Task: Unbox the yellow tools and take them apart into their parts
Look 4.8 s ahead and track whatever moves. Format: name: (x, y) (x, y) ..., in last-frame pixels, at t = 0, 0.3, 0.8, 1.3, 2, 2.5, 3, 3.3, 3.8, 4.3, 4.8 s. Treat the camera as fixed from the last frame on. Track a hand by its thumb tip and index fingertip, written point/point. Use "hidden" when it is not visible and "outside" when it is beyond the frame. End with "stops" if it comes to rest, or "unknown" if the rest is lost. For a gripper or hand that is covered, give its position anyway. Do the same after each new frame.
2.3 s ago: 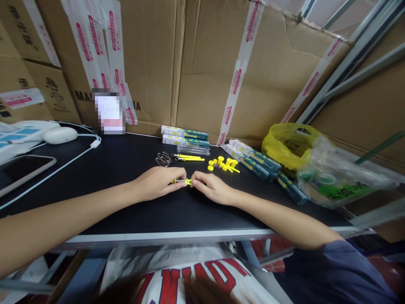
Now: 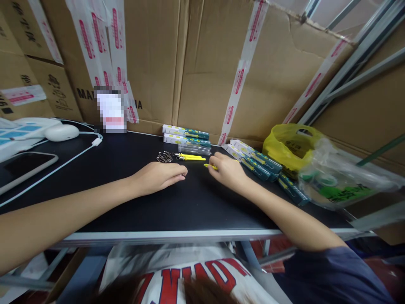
yellow plastic tube with spring: (175, 177) (175, 176) (177, 177) (181, 165) (188, 165) (185, 173) (183, 178) (180, 175) (182, 178) (183, 178) (186, 182)
short yellow plastic stem: (211, 166) (236, 167) (233, 168) (239, 172) stops
metal hook: hidden (183, 175) (186, 177) (183, 176) hidden hidden hidden (196, 173) (197, 177) hidden hidden
yellow ring cap: hidden hidden hidden (182, 165) (200, 169) (195, 171) (172, 180) hidden hidden hidden hidden
left hand: (183, 177)/(183, 178) (180, 177)/(182, 175) (176, 179)/(184, 177) (182, 168)/(186, 165) (181, 164)/(175, 159) (185, 178)/(188, 168) (186, 186)/(186, 176) (182, 178)/(182, 177) (181, 180)/(178, 183) (182, 180)/(181, 181) (184, 184)/(184, 184)
right hand: (210, 166)/(212, 167) (239, 162)/(237, 163) (233, 166)/(234, 165) (201, 179)/(198, 169) (197, 175)/(198, 178) (197, 176)/(203, 182) (194, 183)/(196, 183) (196, 179)/(197, 181) (200, 174)/(199, 181) (197, 180)/(197, 178) (196, 179)/(196, 179)

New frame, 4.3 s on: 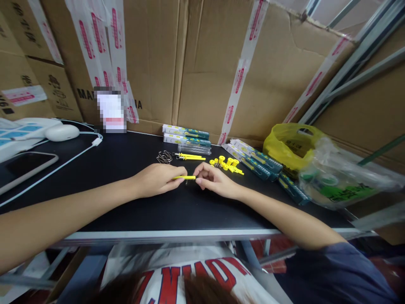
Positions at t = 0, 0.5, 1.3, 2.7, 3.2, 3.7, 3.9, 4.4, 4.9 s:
left hand: (182, 179)/(181, 181) (183, 184)/(184, 184) (185, 183)/(180, 182) (184, 183)/(195, 169) (186, 181)/(192, 168) (187, 181)/(191, 168) (187, 181)/(190, 170) (186, 180)/(188, 172) (185, 182)/(194, 167)
right hand: (197, 180)/(197, 178) (195, 179)/(196, 179) (193, 185)/(197, 183) (192, 187)/(198, 189) (189, 185)/(198, 192) (189, 187)/(200, 191) (190, 185)/(200, 191) (190, 184)/(197, 189) (190, 184)/(195, 195)

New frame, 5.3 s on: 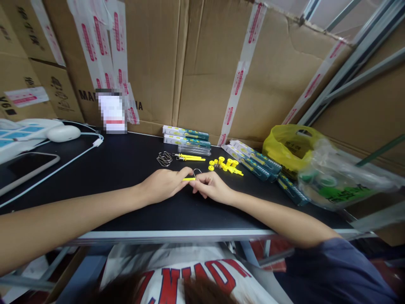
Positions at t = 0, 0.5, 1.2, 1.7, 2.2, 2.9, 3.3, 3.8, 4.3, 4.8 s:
yellow plastic tube with spring: (187, 179) (190, 179) (190, 179) (190, 178) (190, 177) (189, 176) (189, 174) (161, 144) (179, 178) (179, 178)
metal hook: (197, 173) (194, 173) (193, 174) (193, 173) (193, 172) (193, 172) (193, 170) (193, 181) (189, 164) (166, 155)
left hand: (187, 181)/(188, 174) (184, 182)/(183, 183) (185, 182)/(181, 184) (184, 181)/(182, 180) (184, 178)/(182, 177) (187, 179)/(180, 178) (186, 177)/(179, 176) (164, 151)/(159, 154) (180, 180)/(170, 180) (180, 180)/(171, 181)
right hand: (190, 183)/(195, 194) (190, 184)/(197, 194) (191, 184)/(201, 192) (193, 183)/(204, 190) (193, 181)/(204, 189) (195, 178)/(201, 186) (195, 178)/(203, 188) (195, 185)/(206, 193) (186, 168)/(198, 173) (163, 157)/(174, 159)

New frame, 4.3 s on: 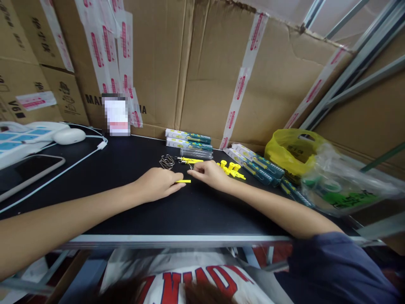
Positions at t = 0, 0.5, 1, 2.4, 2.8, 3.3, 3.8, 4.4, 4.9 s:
yellow plastic tube with spring: (181, 182) (181, 182) (177, 184) (180, 180) (182, 173) (186, 173) (186, 177) (186, 178) (188, 185)
metal hook: (191, 168) (168, 159) hidden hidden hidden hidden hidden hidden hidden
yellow ring cap: hidden hidden hidden (187, 181) (194, 175) (225, 165) (223, 170) (216, 171) hidden
left hand: (182, 183)/(172, 184) (182, 184)/(173, 184) (184, 186)/(177, 185) (185, 183)/(187, 179) (182, 175)/(183, 174) (182, 174)/(182, 174) (182, 177)/(181, 176) (181, 179)/(181, 178) (185, 185)/(185, 184)
right hand: (188, 172)/(200, 177) (165, 160)/(176, 162) (182, 183)/(190, 188) (186, 185)/(190, 182) (192, 180)/(194, 176) (222, 169)/(227, 163) (219, 174)/(218, 170) (217, 173)/(217, 172) (197, 191)/(195, 184)

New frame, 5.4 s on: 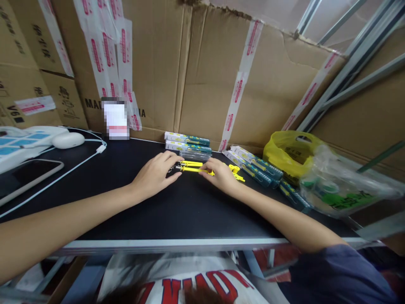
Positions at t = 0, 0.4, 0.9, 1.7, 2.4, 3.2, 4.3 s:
long white and teal box: (187, 138) (187, 138) (187, 138) (187, 137) (197, 140) (203, 160) (203, 165)
left hand: (180, 172)/(183, 162) (179, 179)/(179, 181) (180, 182)/(182, 180) (180, 182)/(182, 180) (173, 157)/(173, 154) (176, 161)/(178, 157) (176, 162)/(176, 158)
right hand: (201, 172)/(202, 172) (199, 158)/(200, 159) (199, 160)/(199, 160) (197, 143)/(196, 137) (215, 145)/(212, 138) (225, 164)/(220, 156) (222, 168)/(222, 159)

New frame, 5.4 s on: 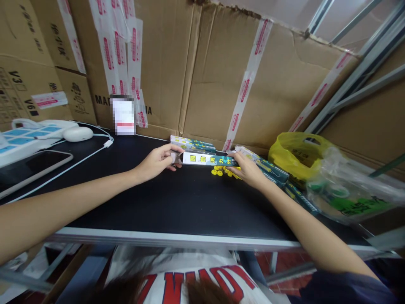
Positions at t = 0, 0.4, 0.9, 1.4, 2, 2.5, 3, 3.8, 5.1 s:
long white and teal box: (210, 160) (209, 159) (209, 159) (210, 158) (210, 162) (210, 161) (221, 155) (230, 149) (261, 164)
yellow and clear spring scale: hidden hidden hidden hidden hidden hidden (185, 158) (189, 154) (195, 160)
left hand: (174, 161)/(183, 152) (174, 155)/(180, 155) (178, 158)/(176, 163) (180, 162)/(178, 161) (181, 169)/(179, 159) (176, 167)/(174, 161) (172, 161)/(179, 160) (178, 157)/(174, 160) (179, 156)/(175, 163)
right hand: (227, 167)/(226, 158) (229, 165)/(227, 157) (229, 165)/(226, 156) (229, 165)/(226, 156) (229, 166)/(227, 157) (230, 166)/(227, 154) (240, 159)/(238, 148) (248, 154)/(247, 141) (262, 167)/(269, 166)

